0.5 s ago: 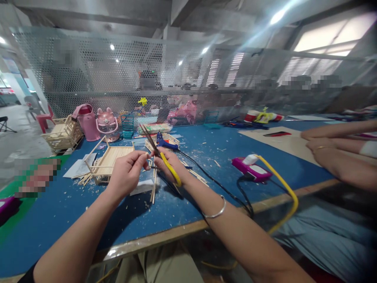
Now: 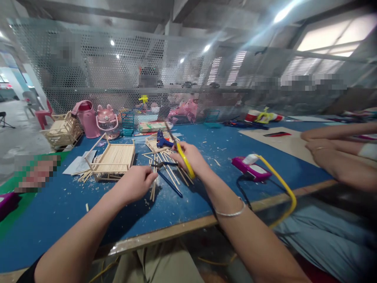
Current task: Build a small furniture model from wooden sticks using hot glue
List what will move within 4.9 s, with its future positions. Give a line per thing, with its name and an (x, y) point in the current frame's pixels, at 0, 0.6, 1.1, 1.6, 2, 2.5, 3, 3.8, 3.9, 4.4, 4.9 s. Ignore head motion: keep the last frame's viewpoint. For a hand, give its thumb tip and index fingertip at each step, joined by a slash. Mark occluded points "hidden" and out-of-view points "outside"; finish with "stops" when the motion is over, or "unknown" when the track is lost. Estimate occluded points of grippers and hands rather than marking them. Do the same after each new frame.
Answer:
scissors with yellow and red handles: (180, 153) (193, 169) stops
short wooden stick: (154, 187) (153, 184) (147, 178) (153, 167) (156, 166) (154, 167) (166, 155) (163, 174) (166, 174) (166, 184) (172, 165)
long thin wooden stick: hidden (156, 190) (156, 190) (156, 190) (156, 190) (156, 190) (155, 183) (164, 190) (170, 189) (172, 191) (172, 191)
left hand: (155, 173)/(151, 183) (158, 176)/(155, 183) (143, 150)/(152, 155) (142, 183)/(144, 192) (144, 183)/(145, 191) (145, 183)/(145, 190) (145, 183)/(148, 186) (145, 183)/(147, 186) (145, 183)/(148, 186) (146, 183)/(147, 187) (147, 184)/(149, 187)
right hand: (169, 157)/(170, 152) (194, 169)/(194, 168) (146, 175)/(142, 176) (149, 165)/(153, 176) (151, 171)/(152, 179) (148, 176)/(152, 185) (154, 161)/(154, 168) (157, 178)/(156, 177) (160, 179)/(159, 176) (159, 191)/(155, 188) (165, 164)/(167, 163)

